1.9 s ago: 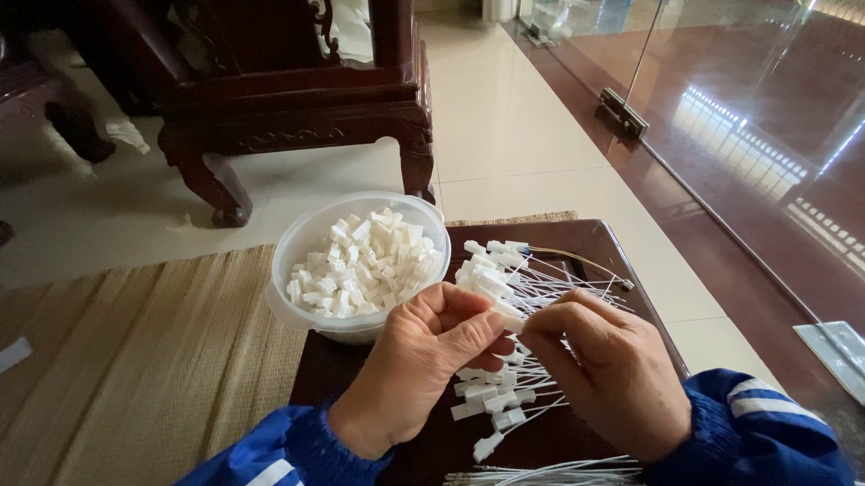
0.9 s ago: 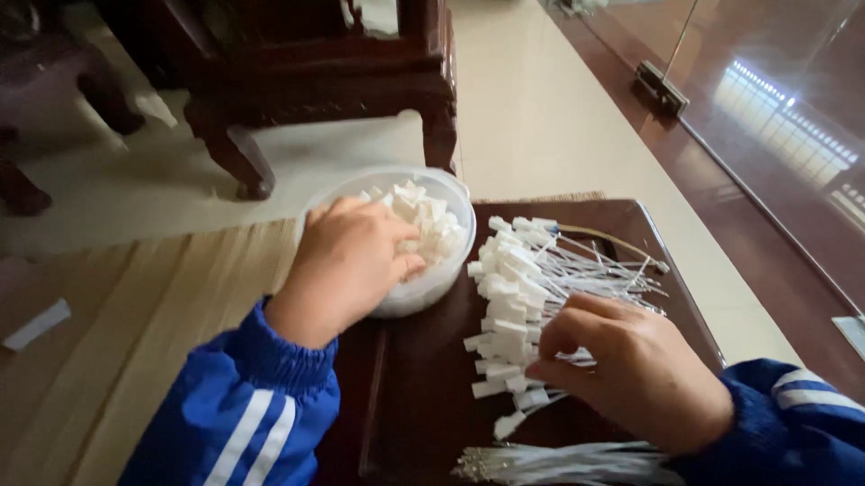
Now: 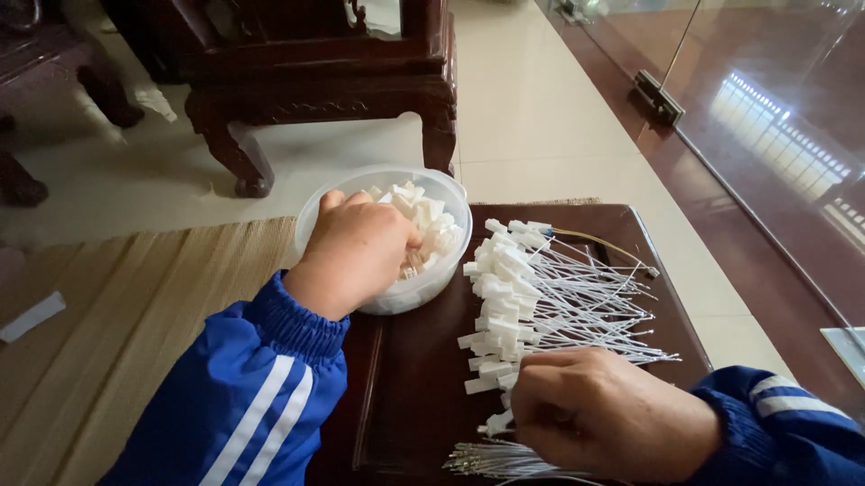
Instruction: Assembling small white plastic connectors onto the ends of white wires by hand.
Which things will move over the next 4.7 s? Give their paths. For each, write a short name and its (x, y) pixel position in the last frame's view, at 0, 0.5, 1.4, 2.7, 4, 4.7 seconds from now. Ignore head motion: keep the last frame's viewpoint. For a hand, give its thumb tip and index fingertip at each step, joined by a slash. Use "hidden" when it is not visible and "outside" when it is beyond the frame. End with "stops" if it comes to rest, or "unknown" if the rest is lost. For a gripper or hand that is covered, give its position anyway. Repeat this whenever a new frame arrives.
small white plastic connector: hidden (496, 236) (504, 301) (513, 309) (517, 315) (522, 319)
thin white wire with metal tip: hidden hidden (595, 321) (591, 325) (585, 329) (544, 325)
left hand: (369, 250)/(415, 275) (485, 239)/(512, 223) (514, 311)/(521, 293) (520, 325)/(525, 299) (517, 329)/(517, 290) (520, 331)/(520, 290)
right hand: (520, 424)/(536, 431) (543, 344)/(526, 325) (548, 313)/(550, 310) (545, 316)/(550, 318) (541, 321)/(548, 325) (544, 328)/(545, 326)

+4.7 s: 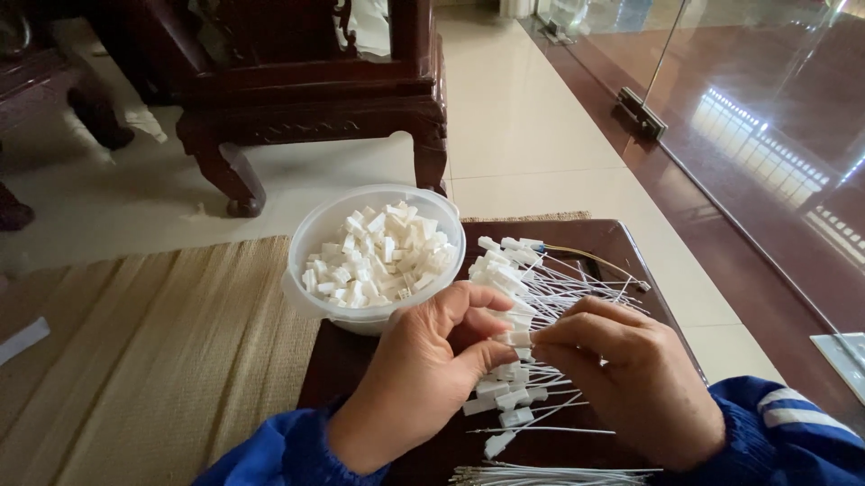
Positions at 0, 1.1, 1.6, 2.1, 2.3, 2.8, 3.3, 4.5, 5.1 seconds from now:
small white plastic connector: hidden hidden hidden hidden hidden hidden hidden (510, 295) (479, 278)
thin white wire with metal tip: (541, 428) (524, 432) (502, 432) (546, 404) (552, 398) (562, 357) hidden hidden (531, 271)
left hand: (515, 351)/(513, 310) (351, 279)/(373, 298) (353, 261)/(362, 274) (396, 232)/(403, 238) (387, 236)/(406, 243) (429, 209)/(446, 175) (534, 321)/(560, 305) (498, 301)/(516, 288) (469, 278)/(481, 266)
right hand: (538, 347)/(539, 344) (522, 446)/(539, 434) (508, 430)/(525, 428) (513, 404)/(521, 400) (511, 403)/(523, 400) (530, 359)/(542, 355) (533, 438)/(534, 447) (522, 405)/(524, 420) (532, 291)/(527, 281)

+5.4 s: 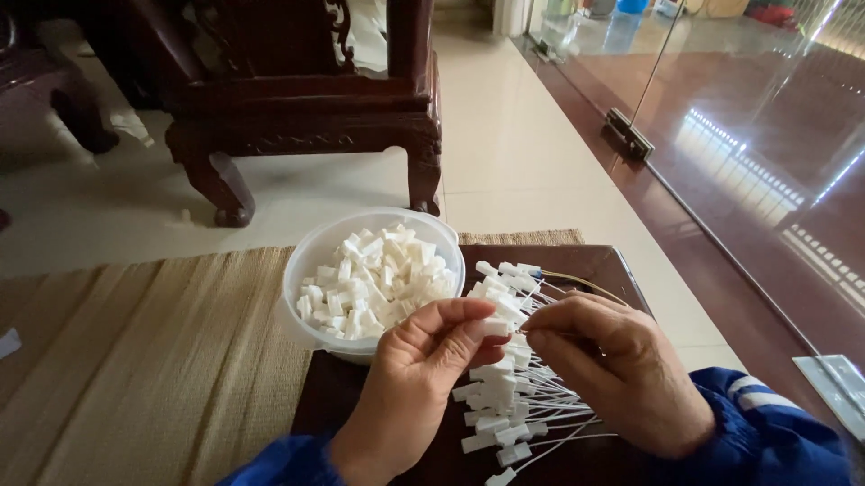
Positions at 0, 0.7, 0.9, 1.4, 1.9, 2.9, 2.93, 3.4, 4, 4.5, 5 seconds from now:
small white plastic connector: (496, 327) (491, 328) (491, 327) (496, 331) (501, 335) (499, 333) (500, 333) (501, 335) (510, 339) (499, 321) hidden
thin white wire with metal tip: (562, 337) (567, 340) (569, 343) (570, 346) (571, 350) (533, 336) (534, 335) (563, 351) (570, 352) (549, 346) hidden
left hand: (481, 326)/(495, 312) (478, 321)/(487, 313) (479, 323)/(487, 314) (481, 328)/(490, 318) (486, 332)/(487, 317) (486, 332)/(483, 318) (486, 332)/(483, 318) (488, 334)/(483, 326) (491, 342)/(488, 326) (399, 287)/(405, 251) (345, 302)/(354, 314)
right hand: (530, 339)/(530, 337) (531, 336)/(530, 338) (530, 338)/(531, 342) (531, 338)/(533, 338) (527, 339)/(530, 337) (531, 333)/(533, 335) (532, 333)/(533, 336) (528, 335)/(531, 339) (532, 335)/(536, 343) (519, 356)/(518, 333) outside

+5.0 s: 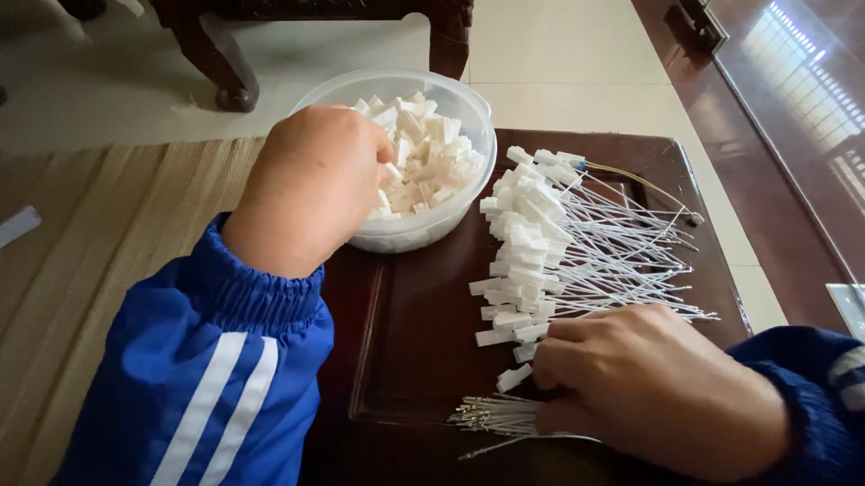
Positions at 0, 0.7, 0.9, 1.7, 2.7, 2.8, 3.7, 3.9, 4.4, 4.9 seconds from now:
small white plastic connector: hidden (567, 169) (557, 169) (550, 180) (550, 188) (551, 189) (552, 193) (555, 196) (559, 197) (562, 205)
thin white wire with metal tip: hidden (535, 394) (536, 380) (597, 193) (602, 197) (599, 198) (588, 208) (592, 210) (634, 218) (629, 231)
left hand: (354, 176)/(365, 190) (563, 169)/(592, 146) (557, 179)/(575, 145) (544, 176)/(559, 170) (539, 169)/(552, 176) (539, 169)/(552, 178) (542, 172)/(550, 187) (544, 176)/(552, 185) (545, 180)/(553, 189) (554, 189)/(553, 202)
right hand: (531, 419)/(562, 398) (552, 388)/(573, 400) (540, 384)/(524, 370) (600, 204)/(596, 201) (604, 200)/(611, 199) (602, 201)/(609, 201) (586, 209)/(602, 210) (587, 210)/(602, 207) (593, 211)/(595, 203) (584, 216)/(589, 216)

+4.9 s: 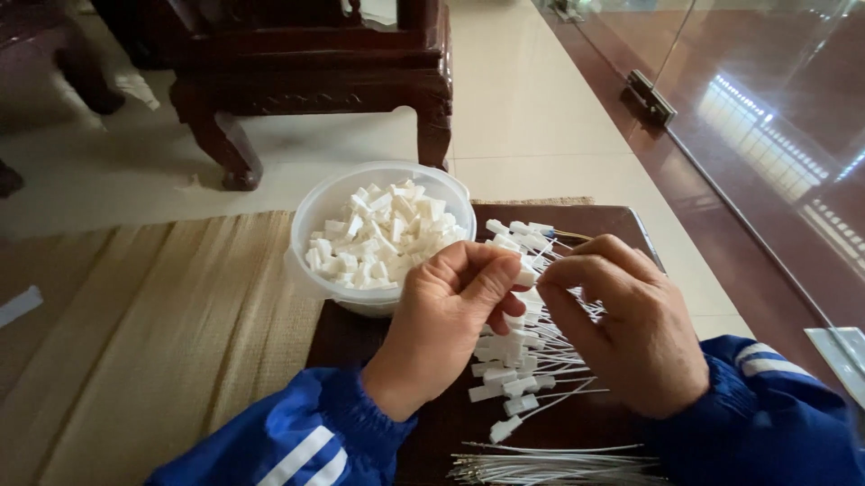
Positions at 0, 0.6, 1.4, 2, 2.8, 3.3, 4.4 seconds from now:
small white plastic connector: hidden hidden hidden (509, 256) (508, 261) (525, 267) (527, 274)
thin white wire with metal tip: hidden hidden hidden (584, 352) (556, 283) stops
left hand: (516, 264)/(518, 274) (421, 244)/(400, 253) (366, 234)/(383, 251) (512, 273)/(527, 234) (519, 278)/(526, 249) (515, 271)/(516, 253) (514, 270)/(511, 270)
right hand: (543, 284)/(547, 283) (528, 293)/(529, 287) (524, 457)/(553, 454) (538, 357)/(530, 346) (562, 290)/(559, 287) (552, 292)/(555, 285) (556, 282)/(557, 281)

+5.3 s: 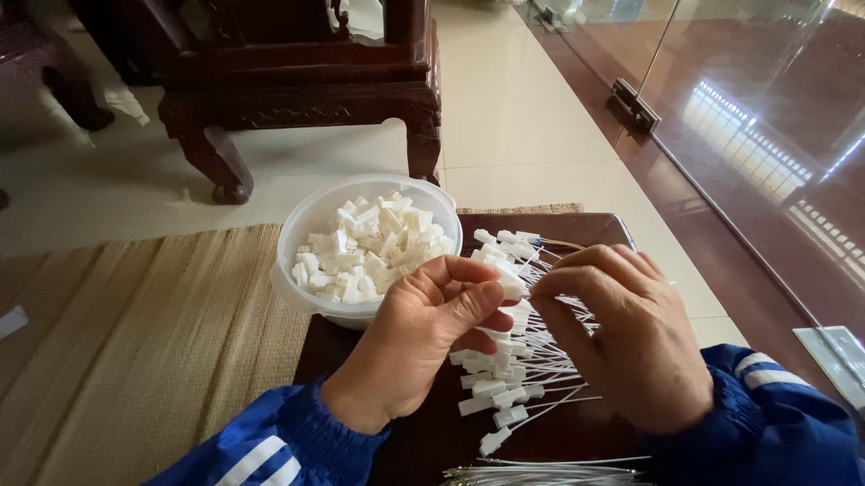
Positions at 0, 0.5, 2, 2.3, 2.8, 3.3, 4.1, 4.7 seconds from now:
small white plastic connector: hidden hidden hidden hidden (471, 212) (505, 287) (503, 305) (501, 295)
thin white wire with metal tip: hidden hidden hidden hidden (578, 367) (540, 294) (525, 305) (533, 298)
left hand: (501, 289)/(495, 282) (507, 298)/(498, 287) (430, 262)/(423, 268) (433, 262)/(425, 267) (452, 226)/(474, 209) (496, 302)/(512, 278) (505, 305)/(507, 315) (490, 292)/(506, 287)
right hand: (532, 299)/(537, 293) (527, 302)/(537, 305) (505, 459)/(530, 447) (517, 462)/(528, 467) (530, 353)/(525, 355) (543, 305)/(537, 294) (529, 314)/(524, 305) (547, 296)/(545, 294)

